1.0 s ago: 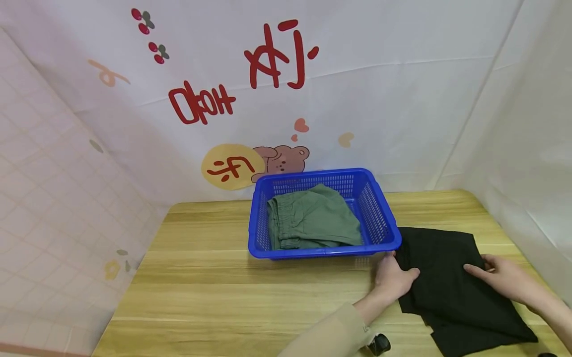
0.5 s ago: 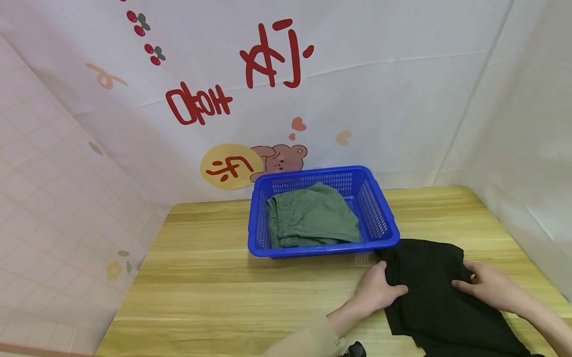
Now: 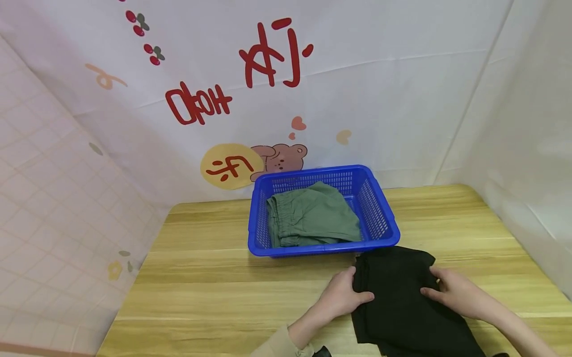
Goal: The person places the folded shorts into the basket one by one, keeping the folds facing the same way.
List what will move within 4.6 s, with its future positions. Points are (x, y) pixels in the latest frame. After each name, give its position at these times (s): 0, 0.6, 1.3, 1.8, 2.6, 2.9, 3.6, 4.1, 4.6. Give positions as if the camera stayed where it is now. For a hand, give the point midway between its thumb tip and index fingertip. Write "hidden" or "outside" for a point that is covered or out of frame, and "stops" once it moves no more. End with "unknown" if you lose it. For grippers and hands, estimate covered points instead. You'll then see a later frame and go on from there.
folded black shorts: (407, 301) (343, 303) (331, 303) (331, 306) (332, 284) (337, 270) (331, 230) (312, 184) (308, 182)
left hand: (368, 283) (314, 287) (299, 283) (305, 294) (294, 277) (299, 257) (289, 222) (275, 176) (274, 171)
right hand: (430, 291) (368, 299) (356, 293) (352, 299) (362, 273) (371, 255) (368, 209) (345, 159) (337, 159)

